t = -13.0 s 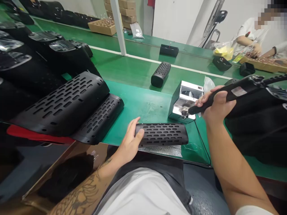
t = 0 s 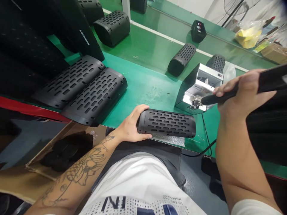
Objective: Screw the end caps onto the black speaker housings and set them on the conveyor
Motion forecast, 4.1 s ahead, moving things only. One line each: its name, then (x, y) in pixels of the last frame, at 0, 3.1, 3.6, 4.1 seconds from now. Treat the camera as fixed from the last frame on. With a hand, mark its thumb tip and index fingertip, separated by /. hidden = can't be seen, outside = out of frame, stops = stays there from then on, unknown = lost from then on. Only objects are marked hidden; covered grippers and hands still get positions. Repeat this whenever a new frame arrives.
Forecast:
black electric screwdriver: (251, 87) hidden hidden (137, 158)
black slotted speaker housing: (167, 123) (162, 125) (152, 128) (150, 128)
left hand: (151, 136)/(150, 107) (154, 141)/(150, 106) stops

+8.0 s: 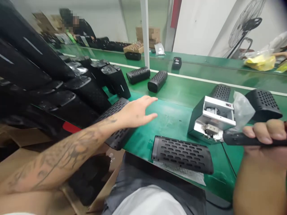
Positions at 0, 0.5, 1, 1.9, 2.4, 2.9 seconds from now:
black electric screwdriver: (265, 139) (257, 139) (259, 134) (264, 121) (267, 137) (236, 199)
black slotted speaker housing: (157, 81) (160, 80) (161, 94) (156, 98) (153, 104) (153, 104)
left hand: (156, 114)/(157, 99) (165, 87)/(154, 76) (162, 101)/(153, 87) (158, 110)/(150, 94) (163, 163)/(166, 129) (162, 164)/(163, 133)
right hand: outside outside/(260, 134) unknown

